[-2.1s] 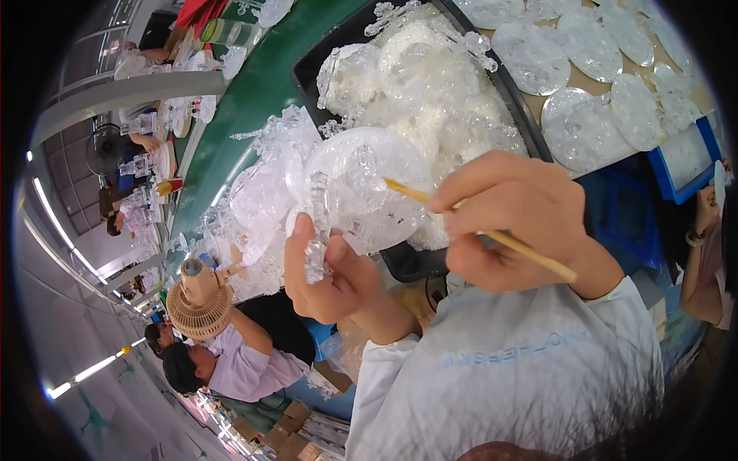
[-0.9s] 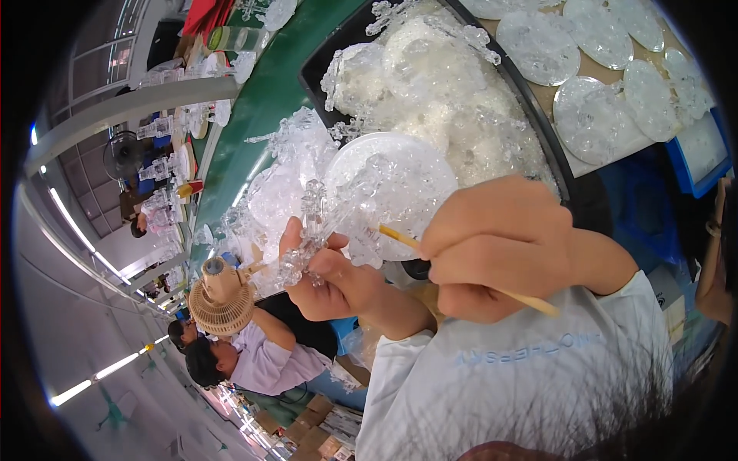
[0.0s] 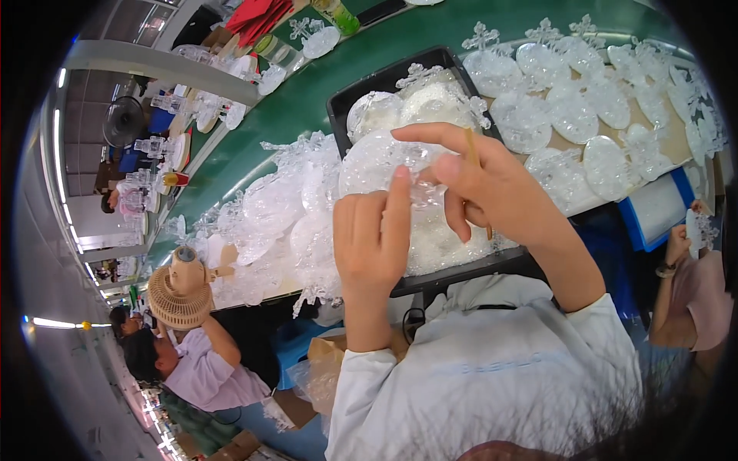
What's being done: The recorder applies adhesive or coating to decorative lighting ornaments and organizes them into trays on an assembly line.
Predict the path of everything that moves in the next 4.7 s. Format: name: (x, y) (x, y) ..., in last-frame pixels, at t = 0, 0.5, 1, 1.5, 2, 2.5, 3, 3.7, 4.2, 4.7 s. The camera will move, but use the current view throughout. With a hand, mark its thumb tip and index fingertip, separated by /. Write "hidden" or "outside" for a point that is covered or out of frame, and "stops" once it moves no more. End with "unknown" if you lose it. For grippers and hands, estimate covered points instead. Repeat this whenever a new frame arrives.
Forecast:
thin wooden paintbrush: (479, 182) (525, 168) (543, 167) (534, 170) (465, 138) (542, 217) (482, 270) (469, 258) (475, 266) (474, 257)
clear cross ornament with round base: (398, 175) (427, 153) (442, 146) (436, 150) (420, 149) (386, 192) (385, 185) (369, 173) (381, 162) (363, 172)
left hand: (386, 203)/(398, 171) (418, 257)/(417, 262) (411, 237)/(410, 237) (374, 236)/(372, 235) (413, 172)/(407, 127) (336, 167)/(329, 151) (327, 173)/(316, 160) (367, 229)/(310, 209) (363, 218)/(312, 201) (307, 190)/(284, 177)
right hand: (431, 178)/(401, 139) (489, 156)/(465, 115) (512, 155)/(488, 112) (508, 139)/(478, 103) (431, 112)/(399, 110) (544, 219)/(540, 190) (470, 262)/(471, 257) (461, 258)/(466, 248) (462, 262)/(468, 257) (463, 259)/(469, 255)

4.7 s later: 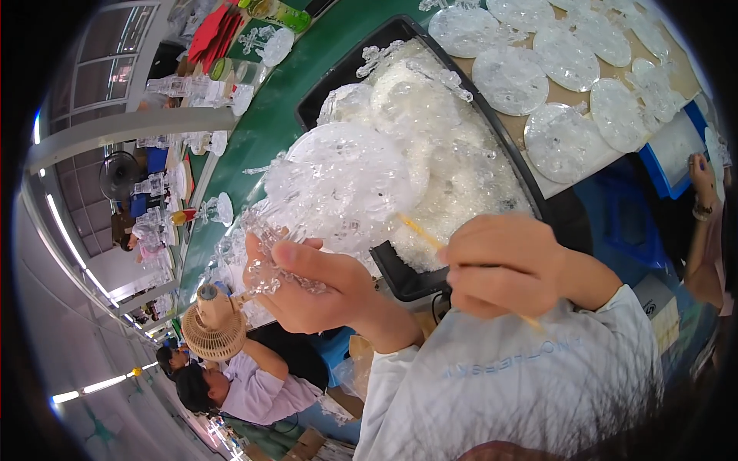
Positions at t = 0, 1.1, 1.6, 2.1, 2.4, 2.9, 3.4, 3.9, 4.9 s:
thin wooden paintbrush: (470, 272) (479, 248) (496, 251) (452, 279) (459, 264) (439, 258) (463, 255) (471, 267) (452, 249)
clear cross ornament with round base: (329, 202) (325, 202) (318, 206) (330, 204) (331, 201) (336, 204) (336, 210) (336, 227) (331, 222)
left hand: (272, 245)/(251, 230) (253, 248)/(240, 232) (311, 288)/(265, 274) (342, 286)/(280, 281) (338, 283)/(276, 279) (336, 286)/(282, 273) (334, 281)/(286, 257) (325, 294)/(272, 264) (318, 252)/(285, 238)
right hand: (460, 273)/(462, 274) (470, 255)/(471, 259) (484, 256)/(495, 263) (441, 272)/(441, 270) (447, 271)/(447, 270) (441, 260)/(437, 260) (449, 251)/(443, 252) (448, 263)/(440, 265) (451, 245)/(443, 252)

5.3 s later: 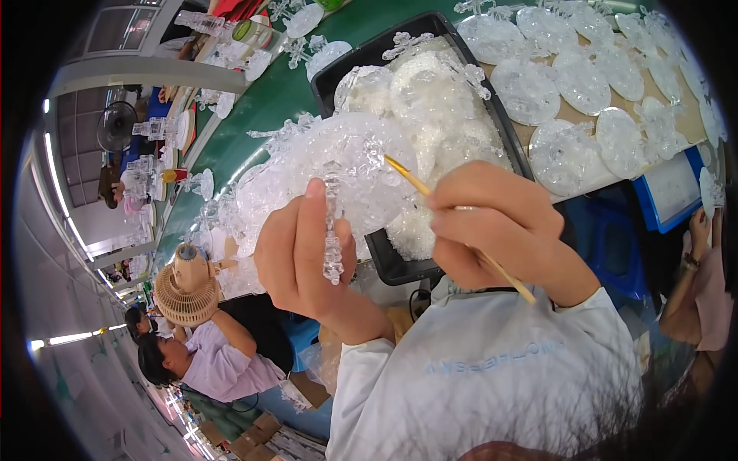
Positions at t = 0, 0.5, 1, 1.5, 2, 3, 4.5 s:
thin wooden paintbrush: (459, 228) (473, 229) (496, 238) (490, 229) (482, 240) (457, 238) (526, 258)
clear cross ornament with round base: (348, 179) (339, 180) (339, 180) (344, 180) (338, 183) (345, 188) (317, 224)
left hand: (337, 204)/(309, 181) (305, 209)/(280, 188) (290, 232)/(259, 203) (293, 228)/(259, 197) (300, 231)/(266, 202) (313, 231)/(278, 201) (266, 294)/(242, 295)
right hand: (454, 226)/(450, 224) (463, 222)/(461, 222) (481, 229)/(485, 228) (477, 227)/(478, 222) (468, 233)/(471, 232) (449, 231)/(449, 232) (518, 264)/(529, 264)

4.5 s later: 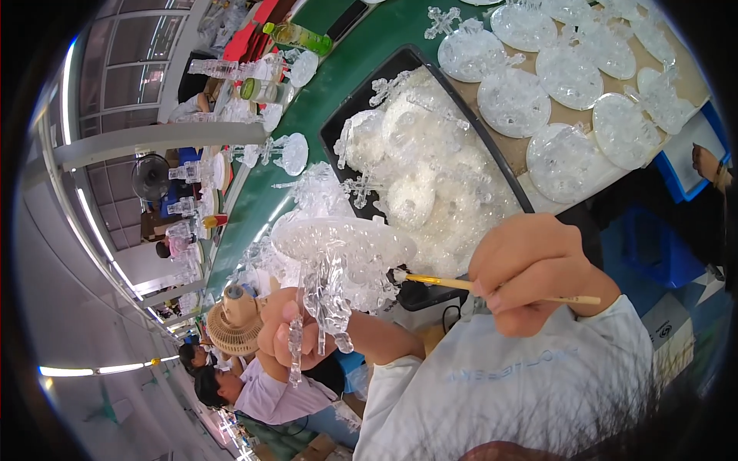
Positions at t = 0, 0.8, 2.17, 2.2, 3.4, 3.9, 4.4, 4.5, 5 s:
thin wooden paintbrush: (498, 289) (688, 281) hidden hidden hidden (455, 143) (465, 145) (453, 153) (569, 230)
clear cross ornament with round base: (334, 267) (542, 92) hidden hidden hidden hidden hidden hidden hidden
clear cross ornament with round base: (320, 117) (320, 117) hidden hidden (425, 61) (387, 147) (406, 147) (406, 149) (446, 168)
clear cross ornament with round base: (288, 153) (288, 153) (288, 153) (288, 153) (288, 153) (288, 153) (404, 27) (385, 29) (302, 202)
left hand: (297, 327)/(278, 328) (461, 22)/(464, 2) (660, 140)/(672, 118) (653, 41)/(654, 26) (345, 18)/(359, 10) (309, 74)/(311, 56) (393, 12)/(386, 4) (370, 6)/(371, 2) (262, 181)/(254, 172)
right hand: (494, 294)/(498, 296) (680, 250)/(662, 267) (634, 233)/(632, 212) (606, 236)/(602, 213) (548, 37)/outside (413, 140)/(390, 131) (440, 154)/(412, 138) (445, 152)/(415, 137) (518, 171)/(509, 160)

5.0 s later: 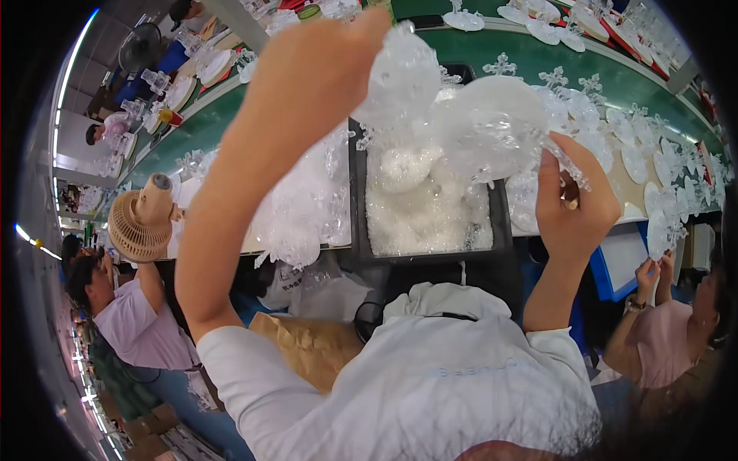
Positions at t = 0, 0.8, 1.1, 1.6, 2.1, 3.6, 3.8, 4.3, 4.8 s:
thin wooden paintbrush: (568, 198) (519, 237) (515, 237) (516, 241) (511, 252) (486, 254) (495, 255) (497, 267) (516, 280)
clear cross ornament with round base: (498, 131) (490, 191) (483, 192) (481, 197) (484, 204) (464, 216) (471, 213) (474, 212) (480, 214)
clear cross ornament with round base: (398, 81) (403, 143) stops
left hand: (355, 51)/(358, 39) (395, 237)/(420, 227) (420, 247)/(450, 250) (407, 246)/(408, 240) (393, 163)/(411, 154) (414, 104)/(416, 103) (393, 102)/(395, 93) (385, 249)/(404, 225) (389, 224)/(391, 217)
right hand: (546, 153)/(550, 140) (513, 214)/(514, 189) (508, 214)/(508, 188) (510, 220)/(510, 193) (502, 232)/(505, 206) (467, 243)/(469, 225) (472, 242)/(478, 224) (487, 241)/(492, 221) (500, 249)/(510, 229)

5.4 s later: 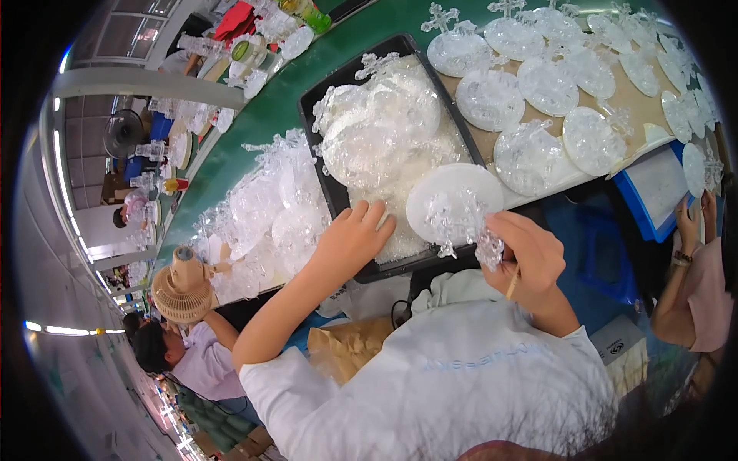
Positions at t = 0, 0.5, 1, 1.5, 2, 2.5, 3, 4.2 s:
thin wooden paintbrush: (514, 278) (483, 236) (486, 249) (486, 248) (510, 224) (511, 221) (513, 221) (490, 232)
clear cross ornament with round base: (457, 210) (440, 209) (438, 210) (441, 210) (439, 210) (430, 212) (427, 207) (426, 205)
left hand: (373, 236)/(388, 217) (386, 250)/(400, 246) (405, 228)/(413, 190) (394, 253)/(410, 224) (391, 248)/(405, 231) (361, 221)/(362, 201) (368, 234)/(366, 198) (386, 236)/(390, 205)
right hand: (490, 238)/(493, 220) (470, 223)/(466, 205) (469, 236)/(459, 222) (475, 230)/(474, 217) (487, 215)/(487, 190) (477, 218)/(480, 171) (477, 215)/(481, 166) (461, 208)/(470, 180)

